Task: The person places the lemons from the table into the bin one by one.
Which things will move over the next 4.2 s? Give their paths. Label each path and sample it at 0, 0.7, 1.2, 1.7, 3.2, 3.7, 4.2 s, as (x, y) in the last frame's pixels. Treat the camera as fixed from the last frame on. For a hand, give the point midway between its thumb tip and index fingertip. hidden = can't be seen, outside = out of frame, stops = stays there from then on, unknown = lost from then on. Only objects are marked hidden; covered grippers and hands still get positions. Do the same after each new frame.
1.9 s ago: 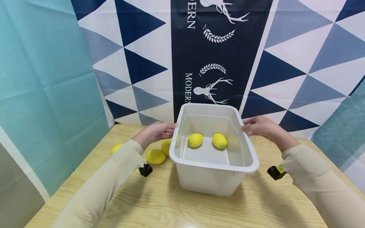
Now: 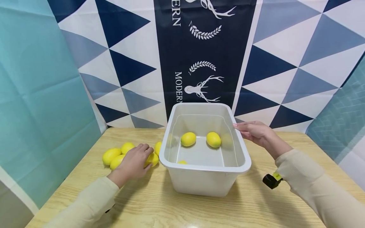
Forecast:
left hand: (158, 159) (161, 157) (160, 159) (161, 161) (159, 167) stops

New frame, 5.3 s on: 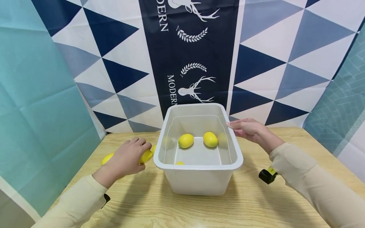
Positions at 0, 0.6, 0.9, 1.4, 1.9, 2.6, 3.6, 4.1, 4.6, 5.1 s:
yellow lemon: (144, 156) (146, 151) (146, 149) (146, 143) (145, 138) (149, 128) (166, 119) (179, 116) (190, 117) (196, 159)
left hand: (153, 158) (154, 153) (154, 151) (154, 146) (152, 141) (157, 131) (174, 122) (185, 120) (198, 121) (200, 115)

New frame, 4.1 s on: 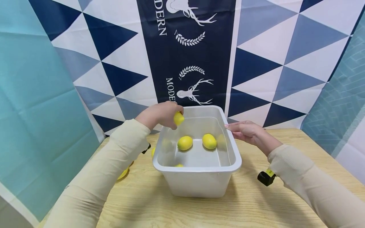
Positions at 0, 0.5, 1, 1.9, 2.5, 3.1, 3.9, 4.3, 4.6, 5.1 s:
yellow lemon: (177, 118) (189, 119) (198, 162) stops
yellow lemon: (153, 153) (153, 153) (153, 153) (153, 153) (153, 150) (154, 154) (152, 160) (151, 162) (150, 162) (148, 164)
left hand: (184, 122) (197, 123) (198, 117) (165, 124) (163, 152) (164, 157) (160, 163) (158, 164) stops

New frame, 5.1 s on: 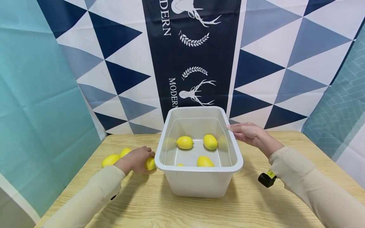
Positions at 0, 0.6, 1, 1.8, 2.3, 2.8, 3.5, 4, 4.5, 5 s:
yellow lemon: (150, 163) (148, 162) (147, 161) (145, 154) (144, 150) (145, 146) (148, 144) (148, 141) (149, 141) (147, 137)
left hand: (158, 165) (156, 164) (153, 163) (150, 156) (150, 153) (152, 149) (154, 148) (154, 145) (155, 145) (154, 140)

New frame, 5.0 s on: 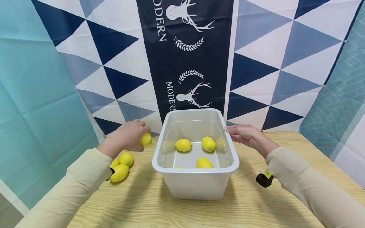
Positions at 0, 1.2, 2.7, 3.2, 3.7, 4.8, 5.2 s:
yellow lemon: (145, 139) (158, 128) (181, 124) (190, 124) (198, 151) stops
left hand: (151, 142) (165, 131) (191, 125) (197, 126) (198, 125) (160, 124) (147, 137)

